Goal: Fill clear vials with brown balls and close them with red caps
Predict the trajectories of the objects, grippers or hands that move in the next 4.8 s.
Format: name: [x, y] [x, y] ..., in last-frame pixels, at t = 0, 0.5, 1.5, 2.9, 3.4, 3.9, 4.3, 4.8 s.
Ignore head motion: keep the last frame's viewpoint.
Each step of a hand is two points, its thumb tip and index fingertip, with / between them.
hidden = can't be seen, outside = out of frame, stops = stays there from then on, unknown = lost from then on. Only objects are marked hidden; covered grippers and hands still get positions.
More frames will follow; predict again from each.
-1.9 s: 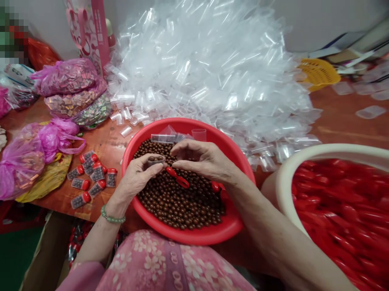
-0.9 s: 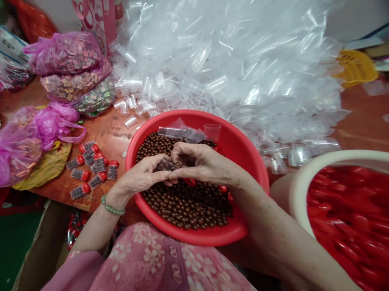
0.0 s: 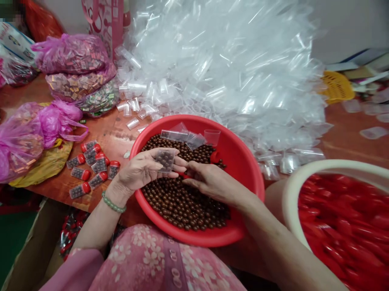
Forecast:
clear plastic vial: [165, 160] [175, 165] [164, 159] [167, 164] [169, 171] [172, 172] [171, 168] [172, 168]
red cap: [185, 175] [195, 154] [192, 183] [186, 170] [179, 163] [184, 165] [190, 157] [198, 149]
left hand: [165, 168]/[180, 154] [187, 170]/[191, 163] [185, 166]/[179, 161] [184, 174]/[179, 167] [189, 181]/[186, 176] [187, 180]/[183, 178] [185, 177]/[185, 170] [185, 174]/[189, 169]
right hand: [184, 178]/[184, 175] [199, 166]/[192, 158] [191, 192]/[184, 182] [187, 173]/[191, 167] [177, 168]/[178, 160] [188, 170]/[185, 163] [190, 161]/[191, 153] [197, 153]/[201, 144]

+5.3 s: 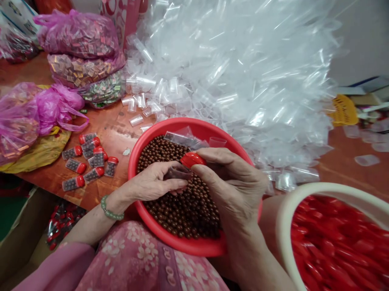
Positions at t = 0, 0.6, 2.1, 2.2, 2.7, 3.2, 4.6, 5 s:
clear plastic vial: [179, 173] [171, 174] [165, 179] [158, 176] [148, 173] [157, 164] [89, 157] [89, 157]
red cap: [193, 160] [177, 164] [162, 161] [162, 162] [151, 157] [155, 149] [92, 150] [92, 150]
left hand: [193, 185]/[191, 182] [187, 185]/[181, 184] [171, 160]/[172, 182] [165, 150]/[174, 177] [144, 138]/[167, 164] [136, 133]/[173, 154] [158, 160]/[161, 153] [160, 161]/[159, 159]
right hand: [191, 165]/[196, 156] [179, 169]/[183, 164] [155, 182]/[161, 155] [153, 182]/[157, 155] [185, 184]/[184, 168] [207, 172]/[212, 167] [193, 143]/[197, 141] [199, 149]/[197, 137]

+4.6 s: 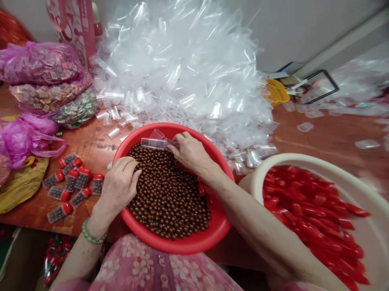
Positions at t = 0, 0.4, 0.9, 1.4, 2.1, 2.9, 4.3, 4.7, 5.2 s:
clear plastic vial: [172, 145] [172, 152] [165, 183] [171, 200] [156, 182] [155, 187] [148, 176] [147, 173] [141, 171]
red cap: hidden hidden hidden hidden hidden hidden [180, 161] [169, 181] [149, 185]
left hand: [139, 171]/[141, 164] [141, 172]/[141, 170] [142, 173]/[142, 172] [156, 201]/[156, 186] [162, 190]/[166, 186] [163, 194]/[165, 191] [160, 185]/[158, 173] [160, 182]/[157, 174] [156, 179]/[151, 170]
right hand: [170, 147]/[173, 144] [174, 152]/[171, 141] [159, 185]/[162, 186] [161, 194]/[165, 195] [161, 183]/[160, 184] [157, 195]/[160, 190] [180, 167]/[178, 163] [169, 184]/[165, 183] [152, 176]/[150, 174]

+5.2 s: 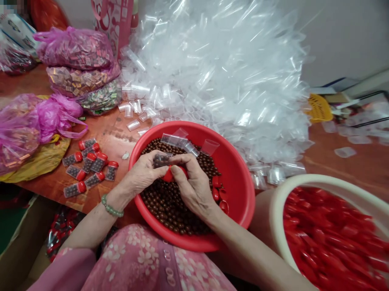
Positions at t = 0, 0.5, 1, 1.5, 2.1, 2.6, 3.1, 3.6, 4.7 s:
clear plastic vial: [162, 160] [150, 156] [154, 159] [159, 159] [153, 156] [163, 163] [164, 163] [163, 164] [155, 164]
red cap: [168, 175] [160, 166] [165, 168] [166, 171] [164, 163] [187, 140] [166, 149] [166, 153] [157, 154]
red cap: [181, 171] [175, 165] [166, 150] hidden hidden hidden hidden hidden hidden
left hand: [177, 170]/[172, 161] [164, 160]/[159, 155] [164, 162]/[162, 159] [166, 165]/[165, 160] [158, 161]/[158, 154] [160, 144]/[175, 158] [176, 175]/[175, 166] [179, 171]/[174, 168] [171, 167]/[167, 170]
right hand: [173, 167]/[171, 164] [169, 167]/[165, 161] [176, 153]/[170, 139] [163, 149]/[164, 147] [162, 169]/[165, 155] [186, 140]/[187, 129] [167, 149]/[165, 142] [166, 153]/[162, 147] [153, 177]/[154, 149]

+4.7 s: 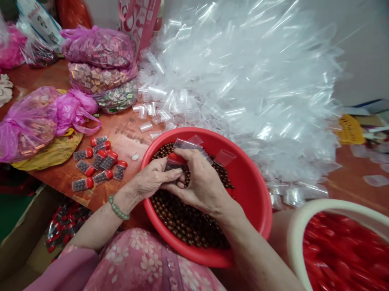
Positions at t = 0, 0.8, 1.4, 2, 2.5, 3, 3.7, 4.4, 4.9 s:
clear plastic vial: [174, 167] [175, 165] [174, 166] [170, 179] [151, 187] [127, 179] [97, 170] stops
red cap: [176, 158] [179, 157] [178, 157] [172, 164] [149, 180] [127, 172] [101, 163] stops
clear plastic vial: [208, 158] [208, 158] [208, 158] [208, 158] [208, 158] [203, 153] [190, 173] [167, 174] [182, 183]
clear plastic vial: [205, 153] [205, 153] [205, 153] [205, 153] [205, 153] [200, 150] [202, 176] [208, 170] [209, 169]
left hand: [191, 173]/[182, 175] [195, 172]/[188, 172] [194, 171]/[186, 171] [177, 148]/[187, 167] [157, 182]/[158, 177] [100, 156]/[104, 159] [190, 187]/[197, 162] [171, 177]/[173, 172] [178, 191]/[178, 183]
right hand: [166, 180]/[172, 151] [182, 157]/[183, 155] [164, 182]/[177, 152] [166, 181]/[172, 158] [167, 202]/[161, 181] [201, 159]/[203, 150] [200, 180]/[196, 172] [202, 179]/[201, 163] [213, 170]/[206, 172]

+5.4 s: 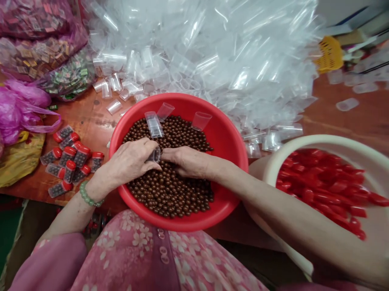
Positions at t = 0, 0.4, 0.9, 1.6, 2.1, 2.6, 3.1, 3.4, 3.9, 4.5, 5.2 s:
clear plastic vial: [154, 155] [156, 144] [162, 151] [174, 164] [169, 158] [164, 166] [156, 165] [152, 163] [144, 158] [152, 160] [150, 163]
clear plastic vial: [170, 164] [177, 169] [193, 160] [185, 159] [184, 163] [181, 164] hidden hidden hidden hidden hidden
left hand: [158, 168]/[153, 154] [147, 147]/[150, 147] [157, 165]/[168, 173] [172, 181]/[190, 168] [183, 172]/[187, 165] [177, 182]/[184, 170] [174, 181]/[171, 172] [169, 180]/[169, 166] [163, 173]/[161, 162] [170, 171]/[168, 164] [162, 182]/[167, 161]
right hand: [176, 166]/[160, 168] [177, 173]/[166, 165] [190, 170]/[181, 157] [178, 165]/[177, 161] [183, 167]/[173, 158] [170, 182]/[161, 166] [161, 173]/[171, 166] [157, 171]/[171, 161] [160, 150]/[163, 145] [219, 147]/[211, 142] [209, 152]/[204, 147]

